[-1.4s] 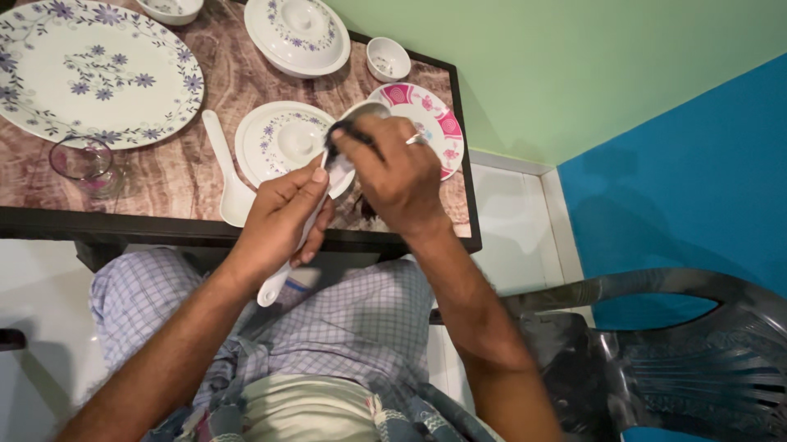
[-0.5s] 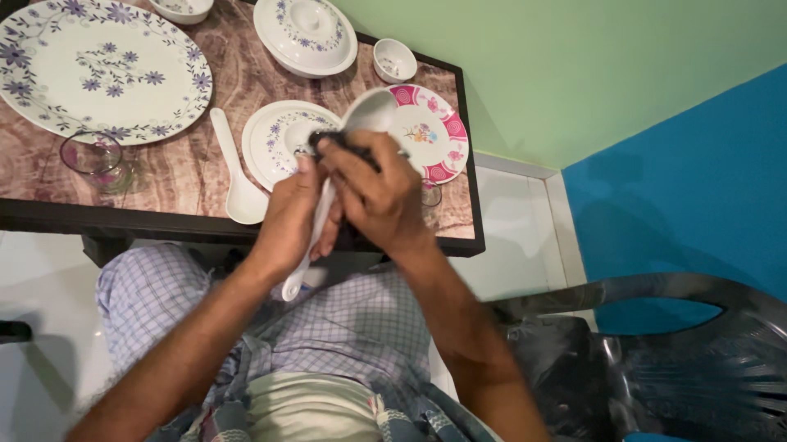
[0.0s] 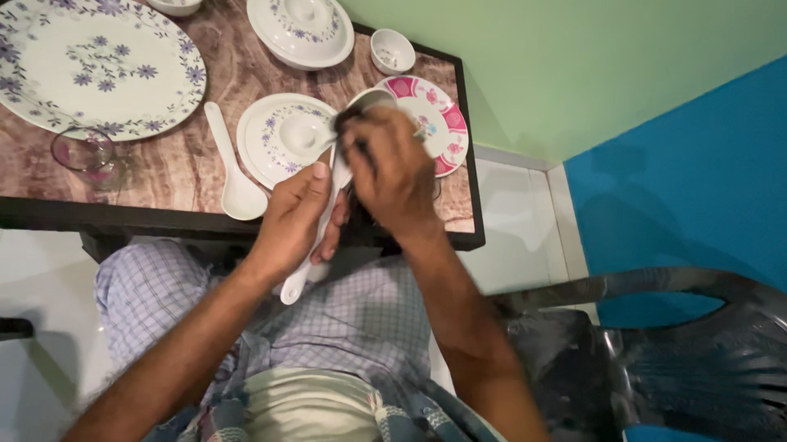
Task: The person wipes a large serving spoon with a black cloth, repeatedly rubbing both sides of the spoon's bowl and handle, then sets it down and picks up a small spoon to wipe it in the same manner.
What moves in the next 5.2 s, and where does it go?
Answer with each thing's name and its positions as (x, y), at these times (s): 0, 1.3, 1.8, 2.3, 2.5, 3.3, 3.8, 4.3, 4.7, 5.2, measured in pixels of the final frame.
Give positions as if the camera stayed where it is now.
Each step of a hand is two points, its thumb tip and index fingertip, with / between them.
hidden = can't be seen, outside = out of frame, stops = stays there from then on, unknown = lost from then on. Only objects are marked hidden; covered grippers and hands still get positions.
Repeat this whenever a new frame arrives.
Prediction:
large white serving spoon: (334, 184) (319, 182) (327, 186) (320, 178) (328, 180) (363, 157) (358, 156) (360, 162) (362, 164) (363, 168)
black cloth: (353, 133) (341, 178) (358, 140) (340, 159) (356, 157) (365, 155) (381, 145) (423, 118) (438, 116) (436, 116)
left hand: (312, 166)/(338, 203) (314, 167)/(327, 134) (328, 177)/(345, 147) (314, 168)/(329, 139) (317, 175)/(330, 145) (326, 179)/(335, 155) (315, 198)/(327, 160) (310, 196)/(324, 169) (310, 199)/(323, 171) (311, 198)/(330, 185)
right hand: (343, 149)/(348, 132) (339, 169)/(342, 151) (353, 136)/(351, 118) (330, 159)/(335, 136) (345, 150)/(356, 135) (359, 172)/(351, 148) (378, 139)/(376, 115) (424, 114)/(429, 95) (439, 111)/(441, 92) (426, 121)/(432, 108)

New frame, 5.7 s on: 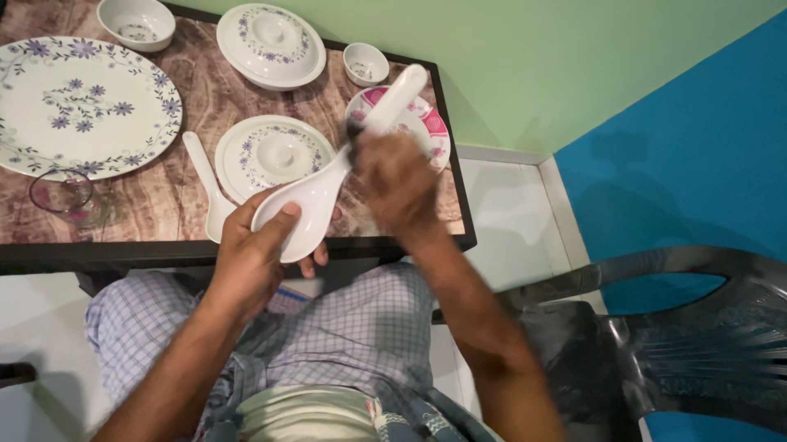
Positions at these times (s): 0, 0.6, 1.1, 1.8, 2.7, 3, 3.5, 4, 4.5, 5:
large white serving spoon: (341, 165) (342, 173) (346, 176) (341, 156) (337, 141) (340, 150) (330, 134) (329, 131) (341, 154) (341, 150)
black cloth: (359, 145) (386, 159) (417, 130) (373, 155) (337, 168) (351, 155) (301, 216) (299, 190) (371, 162) (400, 127)
left hand: (293, 204)/(312, 193) (295, 207)/(316, 198) (297, 213)/(315, 194) (292, 192)/(310, 172) (266, 179)/(308, 159) (271, 180)/(310, 164) (266, 166)/(305, 153) (257, 162)/(296, 154) (295, 194)/(299, 160) (285, 194)/(293, 160)
right hand: (376, 146)/(381, 134) (389, 151)/(375, 127) (420, 123)/(423, 104) (368, 150)/(365, 135) (333, 161)/(343, 148) (339, 155)/(346, 144) (307, 207)/(306, 189) (311, 206)/(303, 184) (373, 140)/(361, 118) (400, 113)/(392, 90)

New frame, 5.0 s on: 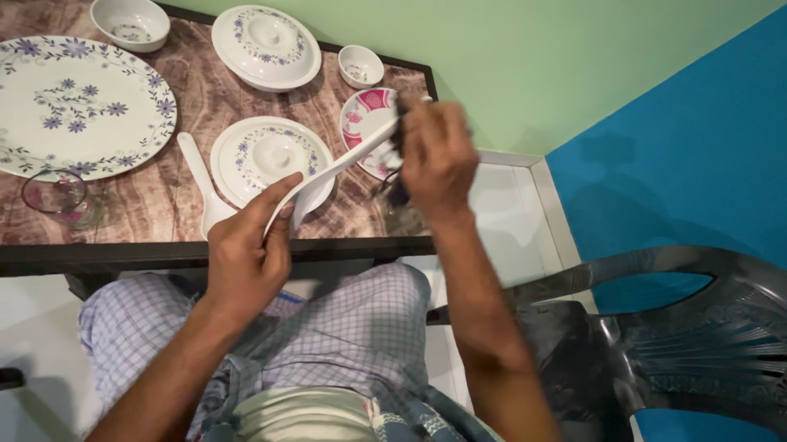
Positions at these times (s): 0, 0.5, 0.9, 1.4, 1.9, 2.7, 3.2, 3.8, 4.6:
large white serving spoon: (342, 163) (347, 168) (354, 176) (346, 167) (347, 170) (345, 172) (339, 157) (332, 148) (307, 128)
black cloth: (400, 141) (420, 115) (426, 133) (382, 157) (402, 152) (380, 159) (305, 195) (267, 219) (342, 232)
left hand: (286, 206)/(295, 173) (282, 195)/(302, 199) (297, 204)/(318, 199) (289, 199)/(307, 193) (291, 203)/(309, 191) (294, 206)/(308, 186) (280, 200)/(302, 174) (244, 172)/(302, 150) (267, 165)/(287, 139)
right hand: (399, 127)/(392, 106) (414, 113)/(419, 98) (442, 101)/(443, 93) (365, 158)/(373, 154) (392, 140)/(397, 128) (371, 145)/(377, 137) (304, 180)/(303, 161) (263, 241)/(261, 222) (328, 225)/(339, 211)

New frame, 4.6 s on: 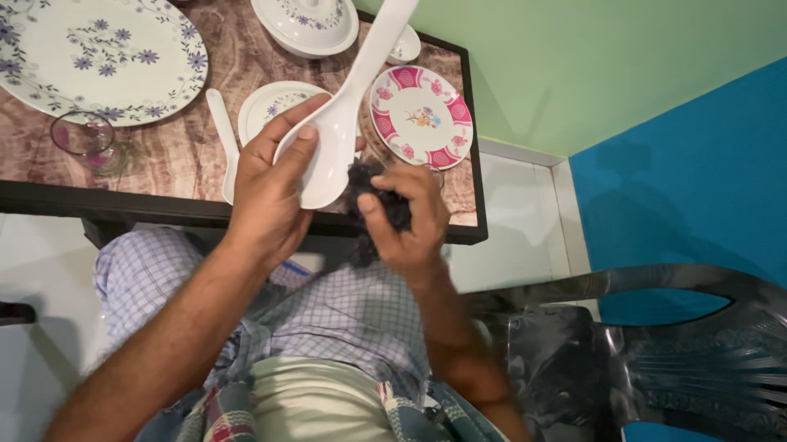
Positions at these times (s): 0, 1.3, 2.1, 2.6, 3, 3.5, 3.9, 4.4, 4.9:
large white serving spoon: (352, 93) (376, 123) (371, 135) (375, 126) (364, 129) (375, 131) (344, 118) (370, 160) (374, 148)
black cloth: (374, 206) (377, 144) (319, 204) (358, 165) (334, 214) (349, 238) (408, 183) (398, 135) (371, 152)
left hand: (308, 127)/(327, 103) (304, 145)/(340, 131) (301, 151)/(343, 138) (307, 156)/(344, 132) (331, 174)/(344, 136) (361, 210)/(341, 126) (344, 196)/(328, 150) (350, 208)/(346, 170) (350, 201)/(342, 172)
right hand: (360, 197)/(374, 184) (355, 154)/(372, 134) (314, 189)/(319, 185) (357, 156)/(369, 151) (347, 156)/(347, 150) (370, 158)/(365, 149) (449, 145)/(430, 142) (404, 131)/(403, 108) (385, 154)/(378, 133)

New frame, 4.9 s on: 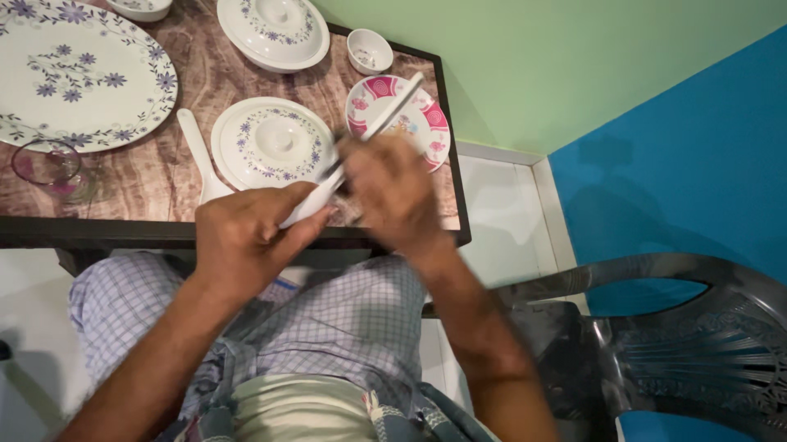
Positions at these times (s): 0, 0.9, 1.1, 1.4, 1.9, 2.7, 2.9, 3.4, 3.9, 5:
large white serving spoon: (347, 162) (356, 179) (356, 160) (357, 166) (359, 167) (362, 171) (365, 176) (356, 159) (351, 161) (345, 158)
black cloth: (344, 166) (410, 144) (378, 155) (377, 145) (366, 158) (378, 178) (405, 157) (365, 198) (355, 205) (356, 177)
left hand: (326, 216)/(316, 188) (334, 227)/(331, 197) (338, 214)/(332, 186) (338, 215)/(333, 192) (339, 218)/(336, 195) (343, 230)/(338, 196) (343, 232)/(339, 197) (337, 222)/(327, 186) (332, 223)/(319, 189) (329, 219)/(320, 187)
right hand: (358, 167)/(350, 148) (440, 96)/(438, 82) (402, 127)/(402, 128) (399, 134)/(406, 125) (384, 151)/(389, 150) (393, 158)/(397, 155) (400, 143)/(406, 142) (365, 173)/(377, 162) (359, 169)/(366, 164) (366, 153)/(372, 142)

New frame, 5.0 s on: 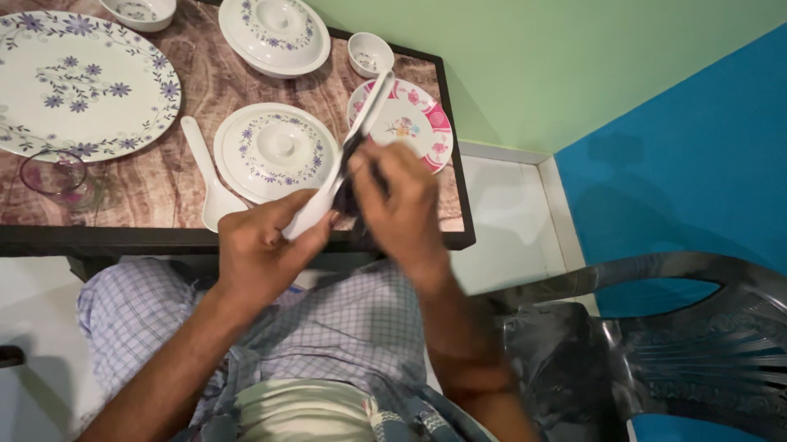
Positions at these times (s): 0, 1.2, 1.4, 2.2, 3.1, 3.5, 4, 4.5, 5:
large white serving spoon: (343, 160) (359, 180) (356, 166) (378, 194) (355, 156) (313, 193) (351, 158) (360, 170) (362, 175)
black cloth: (354, 178) (401, 144) (361, 208) (410, 178) (372, 209) (364, 185) (354, 153) (361, 154) (365, 159)
left hand: (329, 221)/(319, 189) (345, 234)/(339, 198) (342, 229)/(334, 194) (359, 243)/(353, 213) (350, 227)/(344, 200) (319, 190)/(298, 186) (332, 232)/(332, 194) stops
right hand: (364, 154)/(370, 142) (410, 117)/(412, 111) (375, 161)/(377, 156) (419, 115)/(426, 109) (359, 149)/(355, 145) (317, 204)/(328, 200) (342, 158)/(338, 136) (361, 148)/(358, 137) (363, 151)/(369, 134)

